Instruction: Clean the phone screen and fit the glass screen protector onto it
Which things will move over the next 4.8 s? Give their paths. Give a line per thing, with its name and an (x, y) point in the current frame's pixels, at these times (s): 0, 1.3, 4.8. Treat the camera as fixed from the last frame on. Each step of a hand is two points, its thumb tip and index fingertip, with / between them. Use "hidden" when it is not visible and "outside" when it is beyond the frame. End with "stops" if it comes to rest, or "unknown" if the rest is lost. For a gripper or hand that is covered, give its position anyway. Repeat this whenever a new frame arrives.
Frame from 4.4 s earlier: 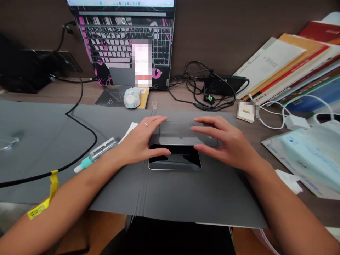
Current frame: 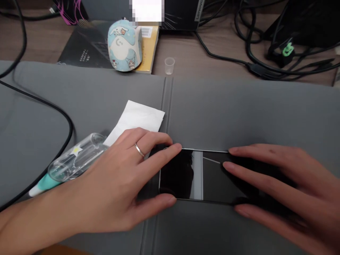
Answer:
right hand: (243, 188)/(226, 164) (245, 209)/(234, 177) (248, 221)/(250, 179)

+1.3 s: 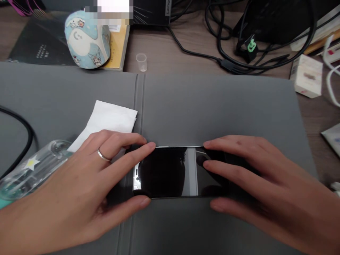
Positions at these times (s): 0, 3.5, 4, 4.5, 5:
right hand: (216, 197)/(206, 169) (218, 208)/(221, 168) (220, 239)/(215, 170) (225, 235)/(224, 174) outside/(200, 172)

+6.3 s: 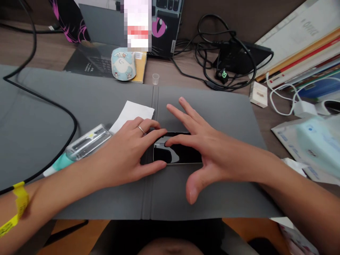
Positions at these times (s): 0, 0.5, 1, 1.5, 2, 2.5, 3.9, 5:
folded white tissue: (133, 114) (133, 114) (133, 114) (133, 114) (133, 114) (133, 114) (133, 114) (140, 120)
left hand: (165, 161)/(168, 132) (165, 162)/(167, 132) (164, 160)/(167, 132) (164, 160)/(168, 132) (164, 161)/(167, 135) (164, 160)/(168, 132) (160, 147)/(166, 123) (142, 127)/(135, 128)
right hand: (185, 206)/(167, 149) (223, 194)/(201, 147) (230, 182)/(211, 146) (197, 195)/(179, 145) unknown

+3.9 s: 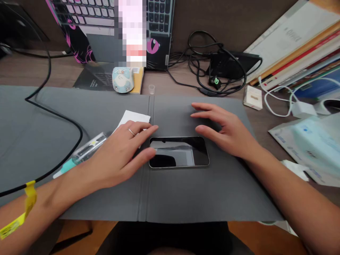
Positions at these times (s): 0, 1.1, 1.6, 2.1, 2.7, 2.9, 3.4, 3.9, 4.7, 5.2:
folded white tissue: (133, 118) (137, 127) (136, 127) (136, 123) (161, 137) (157, 136) (159, 145) (156, 137) (148, 145) (152, 148)
left hand: (153, 150)/(159, 128) (139, 133)/(133, 134) (136, 132)/(131, 135) (141, 135)/(135, 135) (156, 156)/(163, 153) (155, 153)/(162, 152) (157, 167)/(166, 160) (158, 171)/(169, 147) (157, 173)/(158, 152) (161, 177)/(165, 158)

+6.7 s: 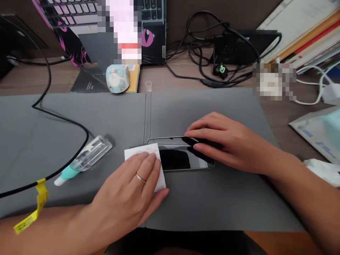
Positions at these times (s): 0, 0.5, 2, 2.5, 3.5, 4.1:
folded white tissue: (144, 160) (146, 159) (151, 162) (161, 150) (180, 147) (191, 148)
left hand: (167, 187)/(161, 161) (163, 185)/(162, 160) (187, 221)/(169, 163) (199, 207)/(178, 149) (206, 221)/(197, 153) (198, 204)/(208, 160)
right hand: (199, 146)/(184, 138) (195, 172)/(180, 136) (196, 179)/(182, 133) (196, 178)/(184, 123) (198, 180)/(183, 124) (197, 173)/(185, 128)

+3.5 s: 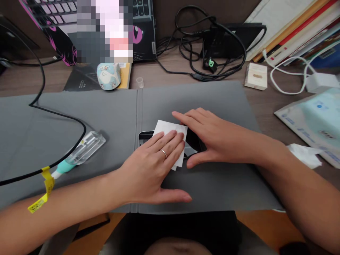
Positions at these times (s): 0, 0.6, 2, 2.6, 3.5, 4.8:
folded white tissue: (169, 137) (180, 138) (192, 143) (191, 144) (181, 152) (167, 162)
left hand: (192, 201)/(185, 143) (187, 188)/(195, 148) (151, 159)/(147, 135) (149, 159)/(146, 138) stops
right hand: (186, 166)/(171, 116) (184, 160)/(173, 119) (191, 150)/(189, 152) (191, 142)/(182, 147) (182, 169)/(174, 156) (170, 164)/(171, 166)

